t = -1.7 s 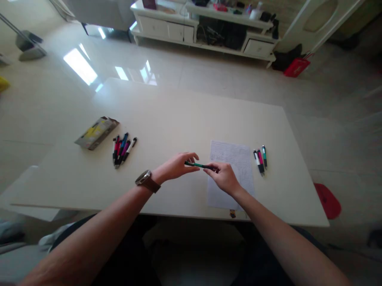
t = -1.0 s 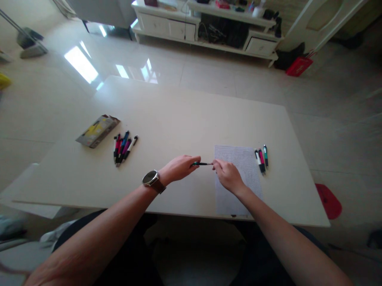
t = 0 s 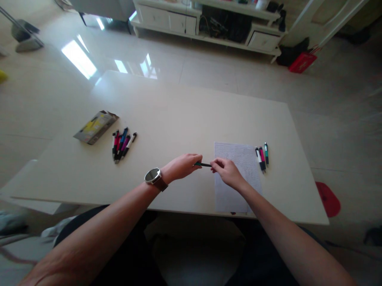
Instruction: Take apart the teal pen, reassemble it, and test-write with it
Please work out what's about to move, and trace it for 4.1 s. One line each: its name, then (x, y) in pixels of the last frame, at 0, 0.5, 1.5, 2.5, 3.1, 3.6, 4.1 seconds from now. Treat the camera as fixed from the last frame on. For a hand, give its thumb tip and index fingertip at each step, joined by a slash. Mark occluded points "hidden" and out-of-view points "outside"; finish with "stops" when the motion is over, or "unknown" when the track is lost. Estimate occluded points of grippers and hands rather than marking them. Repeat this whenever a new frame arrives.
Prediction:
teal pen barrel: (198, 164) (197, 164) (197, 160) (169, 157) (169, 157) (172, 157) (174, 157)
black pen grip section: (206, 165) (205, 165) (211, 158) (213, 159) (222, 155) (227, 154) (227, 155)
thin ink refill: hidden hidden hidden (203, 162) (206, 160) (190, 156) (192, 157)
left hand: (202, 168)/(198, 167) (201, 167)/(198, 167) (203, 164)/(199, 164) (202, 165)/(201, 165) (200, 165)/(200, 166) (183, 161)/(181, 165) (171, 159)/(171, 155)
right hand: (210, 164)/(211, 169) (208, 167)/(210, 167) (215, 154)/(216, 157) (215, 155)/(217, 156) (216, 155)/(219, 157) stops

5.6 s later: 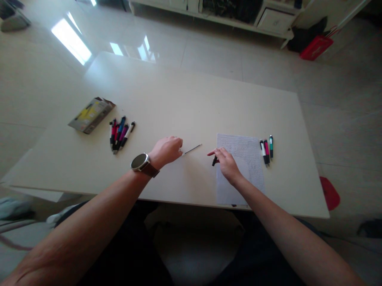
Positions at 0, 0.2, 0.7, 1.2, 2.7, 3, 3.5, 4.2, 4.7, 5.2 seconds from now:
teal pen barrel: hidden (168, 147) (168, 147) (168, 147) (168, 147) hidden hidden hidden (176, 133) (174, 204)
black pen grip section: (215, 160) (210, 158) (207, 155) (207, 156) (198, 141) (188, 141) stops
silver pen tip cone: hidden (218, 150) hidden hidden (217, 148) (213, 151) (214, 147) (201, 135) stops
left hand: (180, 151)/(181, 151) (194, 157)/(197, 155) (203, 155)/(201, 159) (204, 155)/(196, 163) (195, 141)/(195, 146) (188, 142)/(187, 143) (185, 141)/(184, 138) (176, 136)/(176, 137) (173, 144)/(172, 144) (170, 167)/(173, 163)
right hand: (215, 148)/(208, 155) (214, 149)/(210, 153) (210, 151)/(213, 158) (213, 153)/(213, 158) (217, 149)/(217, 149) (214, 152)/(214, 154) (214, 148)/(213, 149) (206, 160)/(204, 161) (197, 198)/(197, 200) (203, 227)/(201, 225)

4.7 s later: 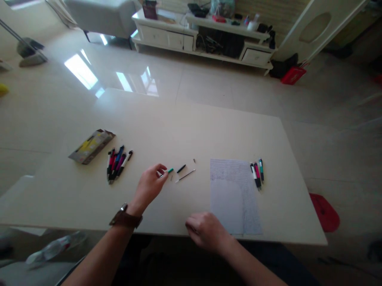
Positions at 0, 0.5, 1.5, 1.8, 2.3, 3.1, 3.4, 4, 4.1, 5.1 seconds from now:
teal pen barrel: (167, 172) (161, 245) (161, 193) (166, 195) (170, 215) (172, 226) (170, 219) (178, 197) (178, 196) (186, 206)
left hand: (167, 173)/(166, 172) (162, 198)/(165, 194) (161, 194)/(163, 189) (160, 183)/(162, 185) (177, 187)/(175, 182) (179, 188)/(177, 180) (174, 188)/(176, 187) (180, 180)/(177, 175) (178, 181)/(177, 175) (182, 188)/(185, 183)
right hand: (190, 229)/(190, 232) (196, 265)/(194, 264) (192, 253)/(190, 244) (196, 241)/(192, 233) (192, 250)/(190, 243) (190, 254)/(187, 245) (189, 255)/(187, 246) (189, 257)/(187, 248) (189, 255)/(187, 246) (195, 224)/(196, 219)

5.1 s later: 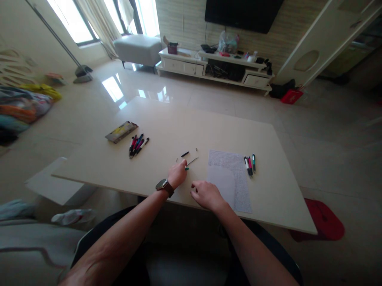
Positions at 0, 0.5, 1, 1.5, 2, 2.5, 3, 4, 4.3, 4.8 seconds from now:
teal pen barrel: (186, 168) (196, 170) (196, 171) (195, 170) (194, 173) (188, 166) (176, 164) (190, 168) hidden hidden
thin ink refill: (192, 162) (210, 166) (208, 167) (207, 167) (204, 171) (195, 162) (181, 160) (196, 160) (202, 165) (203, 167)
small pen spring: (177, 160) (177, 160) (177, 160) (177, 160) (177, 160) (177, 160) hidden hidden (209, 164) (208, 166)
left hand: (184, 169)/(187, 166) (202, 172)/(200, 175) (203, 178)/(202, 174) (202, 176)/(201, 174) (201, 177)/(199, 177) (193, 169)/(193, 167) (178, 167)/(179, 163) (199, 176)/(198, 170) (198, 168)/(201, 173) (199, 169)/(200, 176)
right hand: (192, 191)/(193, 191) (202, 174)/(203, 174) (204, 166)/(206, 167) (200, 167)/(203, 168) (196, 171)/(198, 175) (194, 175)/(201, 165) (197, 176)/(199, 171) (197, 174)/(195, 175) (210, 163)/(212, 162) (211, 163)/(214, 161)

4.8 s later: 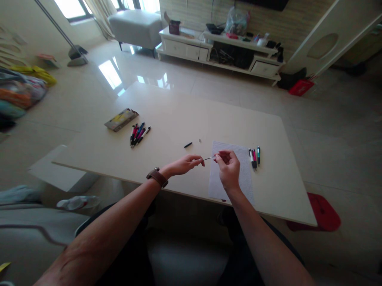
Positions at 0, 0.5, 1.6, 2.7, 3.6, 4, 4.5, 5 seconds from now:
black pen grip section: (188, 145) (188, 145) (191, 150) (213, 150) (204, 156) stops
thin ink refill: (208, 159) (207, 159) (182, 134) (204, 152) hidden hidden hidden hidden
left hand: (204, 160)/(204, 167) (204, 163)/(205, 168) (178, 139)/(184, 143) (200, 155)/(201, 157) (199, 159)/(200, 159) (200, 160)/(202, 159) (200, 157)/(202, 154) (201, 159)/(202, 156)
right hand: (217, 155)/(219, 153) (211, 158)/(214, 155) (189, 150)/(188, 149) (214, 152)/(216, 149) (203, 159)/(205, 156) (203, 160)/(204, 159) (204, 158)/(207, 155) (206, 154)/(208, 163)

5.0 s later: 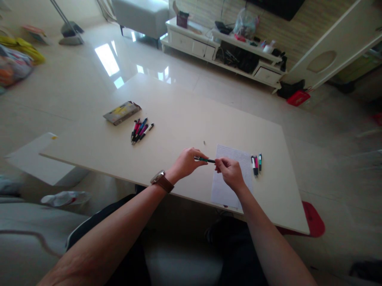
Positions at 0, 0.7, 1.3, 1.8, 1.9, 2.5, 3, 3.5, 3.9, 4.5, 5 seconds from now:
teal pen barrel: (201, 159) (201, 158) (197, 156) (181, 143) (181, 142) (202, 156) (213, 156) stops
black pen grip section: (212, 161) (211, 161) (209, 157) (192, 139) (191, 139) (214, 155) (225, 157) (227, 158) (224, 159) stops
silver pen tip cone: (204, 142) (204, 142) (204, 142) (211, 147) (212, 148) (222, 156) (233, 158) (235, 159) (233, 160) stops
left hand: (208, 164)/(209, 160) (208, 163)/(209, 160) (203, 158)/(203, 158) (187, 143)/(186, 144) (186, 142)/(186, 143) (209, 157)/(208, 158) (221, 159)/(220, 159) stops
right hand: (215, 160)/(215, 168) (212, 163)/(214, 165) (217, 157)/(214, 162) (203, 141)/(203, 141) (202, 141)/(202, 142) (225, 152)/(225, 152) (235, 158)/(235, 158) (237, 157)/(237, 158) (233, 158)/(233, 158) (231, 160)/(232, 161) (229, 162)/(230, 162)

